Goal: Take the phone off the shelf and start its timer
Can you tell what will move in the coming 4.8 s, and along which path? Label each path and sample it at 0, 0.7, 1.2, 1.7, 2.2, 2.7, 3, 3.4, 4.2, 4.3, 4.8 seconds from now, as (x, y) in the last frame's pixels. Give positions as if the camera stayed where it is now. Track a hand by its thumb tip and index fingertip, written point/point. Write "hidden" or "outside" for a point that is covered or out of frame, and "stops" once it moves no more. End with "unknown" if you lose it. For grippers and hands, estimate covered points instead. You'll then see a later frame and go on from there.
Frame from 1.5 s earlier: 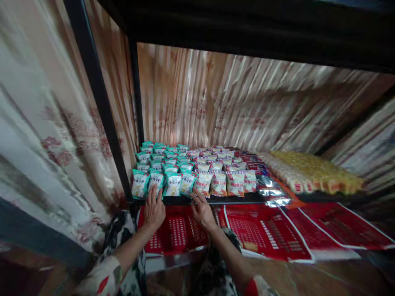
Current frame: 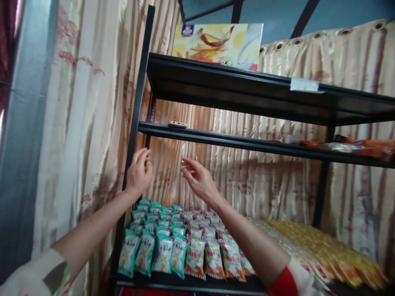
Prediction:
smartphone in a white case: (178, 125) (179, 125) (178, 123) (179, 122) (182, 124) (178, 130) (178, 131) (173, 158) (157, 218) (156, 226) (160, 233)
left hand: (148, 163)/(152, 152) (170, 117)/(173, 121) (171, 121)/(172, 118) (172, 120)/(173, 116) (169, 119)/(174, 118) (169, 121)/(178, 118) (169, 125)/(177, 125) (163, 155)/(178, 153) (147, 217)/(164, 211) (146, 223)/(164, 218) (151, 228)/(169, 225)

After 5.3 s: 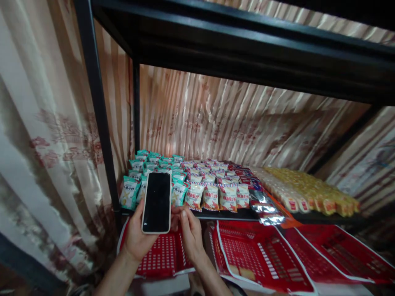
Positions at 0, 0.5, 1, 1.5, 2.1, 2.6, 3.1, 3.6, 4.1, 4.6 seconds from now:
smartphone in a white case: (157, 202) (149, 207) (153, 203) (154, 209) (155, 212) (158, 220) (155, 238) (150, 231) (152, 228) (155, 230)
left hand: (147, 202)/(164, 200) (141, 207)/(154, 203) (145, 203)/(157, 199) (146, 208)/(155, 203) (147, 211)/(158, 208) (149, 218)/(162, 215) (146, 236)/(160, 233) (142, 228)/(153, 226) (144, 226)/(154, 222) (146, 229)/(154, 224)
right hand: (183, 212)/(172, 217) (171, 213)/(162, 218) (172, 213)/(168, 206) (172, 215)/(165, 207) (172, 219)/(167, 211) (177, 230)/(171, 219) (176, 246)/(168, 235) (170, 234)/(162, 227) (172, 234)/(170, 216) (164, 239)/(159, 224)

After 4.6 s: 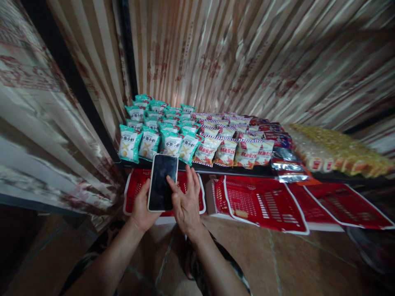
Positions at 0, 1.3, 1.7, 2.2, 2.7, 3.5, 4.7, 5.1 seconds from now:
smartphone in a white case: (163, 183) (166, 184) (164, 183) (161, 182) (159, 180) (159, 179) (170, 189) (170, 188)
left hand: (152, 181)/(163, 176) (155, 182)/(166, 180) (153, 181)/(163, 178) (151, 179)/(162, 177) (149, 179)/(160, 175) (148, 179)/(159, 176) (162, 186)/(171, 183) (161, 185)/(170, 181)
right hand: (175, 193)/(168, 177) (182, 183)/(178, 172) (173, 188)/(170, 175) (184, 181)/(181, 182) (161, 199)/(158, 186) (155, 200)/(151, 185) (173, 187)/(170, 170) (172, 188)/(170, 171)

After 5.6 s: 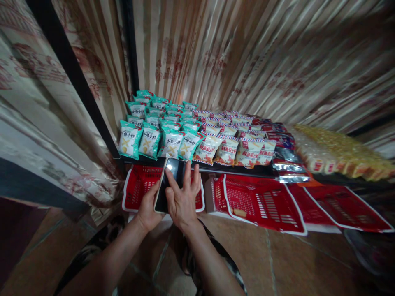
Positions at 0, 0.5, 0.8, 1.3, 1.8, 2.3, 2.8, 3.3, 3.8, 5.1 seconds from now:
smartphone in a white case: (169, 185) (167, 182) (162, 179) (159, 177) (156, 175) (156, 174) (155, 175) (155, 174) (156, 174) (159, 177)
left hand: (161, 182)/(171, 179) (157, 179)/(166, 176) (152, 177)/(162, 177) (149, 175)/(159, 172) (146, 172)/(159, 169) (146, 173)/(160, 170) (145, 172)/(156, 168) (144, 173)/(154, 170) (145, 173)/(155, 171) (149, 174)/(159, 171)
right hand: (171, 185)/(169, 169) (176, 186)/(173, 170) (167, 196)/(159, 183) (177, 190)/(169, 177) (169, 198)/(163, 183) (158, 206)/(153, 196) (166, 197)/(161, 185) (163, 199)/(157, 186) (159, 202)/(153, 185) (184, 185)/(173, 174)

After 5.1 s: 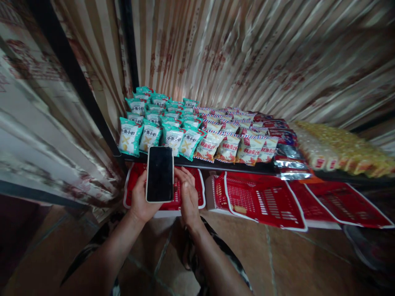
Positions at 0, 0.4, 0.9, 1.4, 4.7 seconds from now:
smartphone in a white case: (160, 174) (157, 184) (158, 192) (160, 187) (161, 175)
left hand: (149, 171)/(159, 168) (145, 182)/(155, 179) (145, 187)/(163, 185) (146, 181)/(166, 180) (149, 171)/(169, 170)
right hand: (185, 183)/(174, 171) (183, 192)/(172, 179) (187, 198)/(174, 186) (188, 190)/(176, 182) (138, 260)/(136, 250)

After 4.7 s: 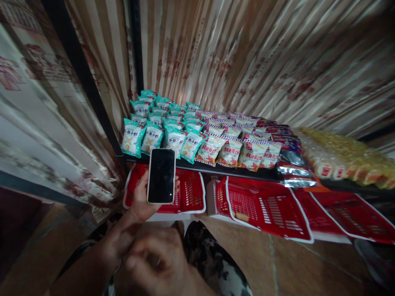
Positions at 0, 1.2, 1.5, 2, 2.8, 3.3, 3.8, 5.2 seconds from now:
smartphone in a white case: (162, 176) (162, 172) (162, 173) (163, 173) (164, 173) (164, 177) (163, 188) (166, 168)
left hand: (150, 171)/(170, 171) (151, 168)/(162, 167) (152, 169)/(163, 167) (152, 167)/(166, 166) (155, 168)/(168, 166) (156, 172)/(168, 170) (154, 183)/(168, 178) (156, 162)/(168, 157)
right hand: (134, 257)/(133, 248) (179, 178)/(175, 171) (179, 178)/(174, 171) (181, 176)/(177, 172) (192, 173)/(186, 168) (201, 179)/(185, 174) (203, 199)/(184, 192) (205, 176)/(184, 168)

